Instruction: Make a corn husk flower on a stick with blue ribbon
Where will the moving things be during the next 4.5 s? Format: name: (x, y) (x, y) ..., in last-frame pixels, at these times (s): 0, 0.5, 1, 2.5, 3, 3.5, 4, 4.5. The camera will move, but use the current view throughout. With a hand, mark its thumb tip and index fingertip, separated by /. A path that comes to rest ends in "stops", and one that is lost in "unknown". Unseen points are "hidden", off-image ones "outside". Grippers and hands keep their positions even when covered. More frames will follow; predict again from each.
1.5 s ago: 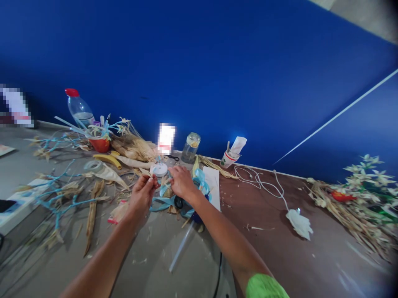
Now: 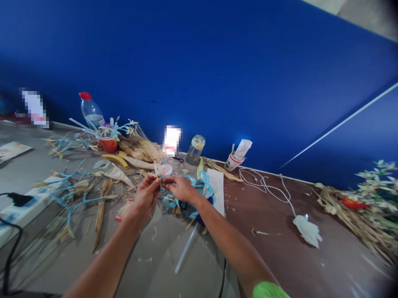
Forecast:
short blue ribbon strip: (162, 184) (164, 186) (163, 181) (166, 185) (181, 179) (191, 176) (177, 175) (183, 162)
right hand: (167, 185)/(162, 183) (168, 188)/(164, 187) (163, 187)/(162, 189) (170, 189)/(166, 190) (182, 181)/(180, 175) (194, 173)/(191, 172) (174, 178)/(178, 177) (185, 167)/(182, 165)

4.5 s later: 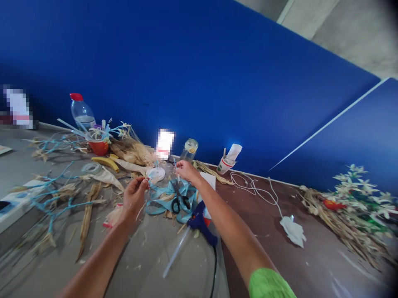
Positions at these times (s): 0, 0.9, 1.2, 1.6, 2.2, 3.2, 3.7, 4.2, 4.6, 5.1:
thin stick with corn husk flower: (147, 180) (143, 178) (143, 178) (146, 179) (150, 182) (152, 181) (136, 175) (147, 178) (157, 181) (159, 184)
left hand: (148, 179)/(147, 179) (145, 178)/(146, 180) (147, 178)/(147, 181) (149, 179)/(148, 181) (152, 181)/(150, 182) (157, 183)/(154, 181) (140, 177)/(137, 178) (149, 180)/(147, 181) (159, 184)/(157, 186) (161, 187)/(160, 188)

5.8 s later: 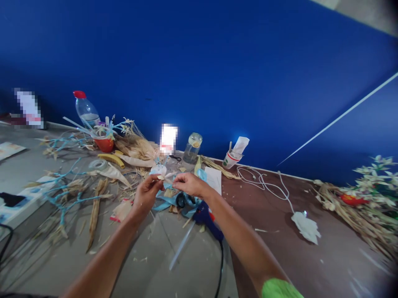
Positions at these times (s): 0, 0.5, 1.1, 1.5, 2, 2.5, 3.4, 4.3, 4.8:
blue hot glue gun: (203, 215) (203, 215) (203, 215) (203, 215) (203, 215) (203, 215) (203, 215) (203, 213) (222, 196)
thin stick with corn husk flower: (163, 178) (167, 182) (172, 183) (173, 185) (173, 185) (172, 186) (167, 184) (159, 177) (160, 176)
left hand: (164, 181)/(163, 180) (170, 185)/(168, 184) (173, 188)/(169, 184) (173, 191)/(173, 187) (172, 192)/(171, 183) (172, 191)/(171, 189) (169, 188)/(167, 186) (163, 184)/(159, 181) (163, 183)/(161, 183)
right hand: (172, 186)/(173, 188) (178, 177)/(176, 179) (179, 179)/(178, 181) (180, 179)/(179, 180) (179, 180)/(178, 181) (177, 180)/(176, 184) (187, 174)/(185, 177) (206, 223)/(208, 215) (216, 208)/(209, 201)

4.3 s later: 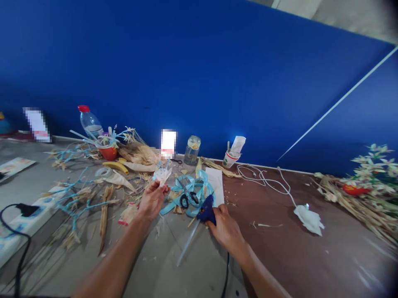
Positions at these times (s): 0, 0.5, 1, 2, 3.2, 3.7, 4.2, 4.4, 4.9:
blue hot glue gun: (206, 212) (221, 192) (186, 191) stops
right hand: (211, 221)/(211, 214) (217, 204)/(211, 198) (183, 202)/(181, 199) (183, 203)/(185, 206) stops

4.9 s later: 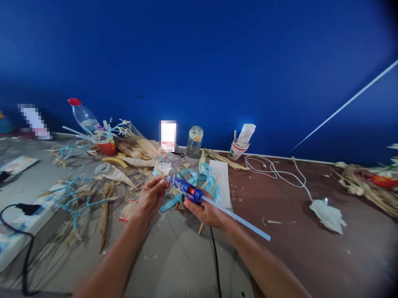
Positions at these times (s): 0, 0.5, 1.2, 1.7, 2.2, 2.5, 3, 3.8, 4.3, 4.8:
blue hot glue gun: (187, 190) (185, 193) (190, 187) (189, 187) (184, 193) (194, 183) (201, 178) (200, 192) (193, 201) (193, 201)
thin stick with corn husk flower: (165, 173) (164, 176) (161, 173) (163, 176) (155, 173) (156, 173) (167, 175) (163, 177) stops
left hand: (167, 181)/(164, 178) (166, 180)/(162, 179) (164, 180)/(160, 179) (166, 180)/(164, 181) (160, 176)/(158, 177) (162, 177)/(160, 180) (172, 181)/(171, 183) (166, 181)/(165, 182) (169, 187)/(172, 182) (169, 186)/(170, 185)
right hand: (185, 202)/(188, 202) (184, 204)/(188, 204) (187, 197)/(189, 198) (187, 199)/(190, 198) (185, 205)/(189, 203) (188, 195)/(189, 193) (188, 186)/(188, 186) (205, 197)/(205, 189) (176, 179)/(172, 179) (180, 176)/(181, 175)

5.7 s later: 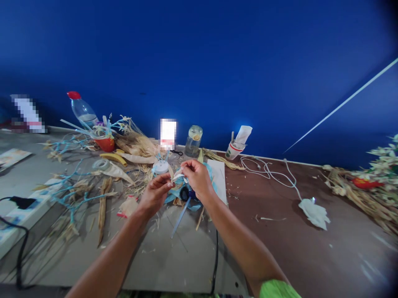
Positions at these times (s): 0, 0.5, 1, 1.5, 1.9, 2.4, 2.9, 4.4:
thin stick with corn husk flower: (172, 177) (172, 177) (172, 176) (172, 177) (173, 177) (173, 177) (178, 177) (179, 188)
left hand: (173, 184)/(171, 176) (174, 184)/(173, 180) (174, 183)/(172, 182) (173, 183)/(172, 181) (172, 182)/(171, 181) (172, 182)/(170, 181) (174, 183)/(175, 180) (177, 191)/(177, 192)
right hand: (183, 167)/(181, 166) (183, 167)/(181, 167) (180, 166)/(179, 165) (185, 164)/(183, 165) (175, 183)/(175, 181) (175, 183)/(173, 184) (177, 182)/(179, 183) (187, 180)/(188, 186)

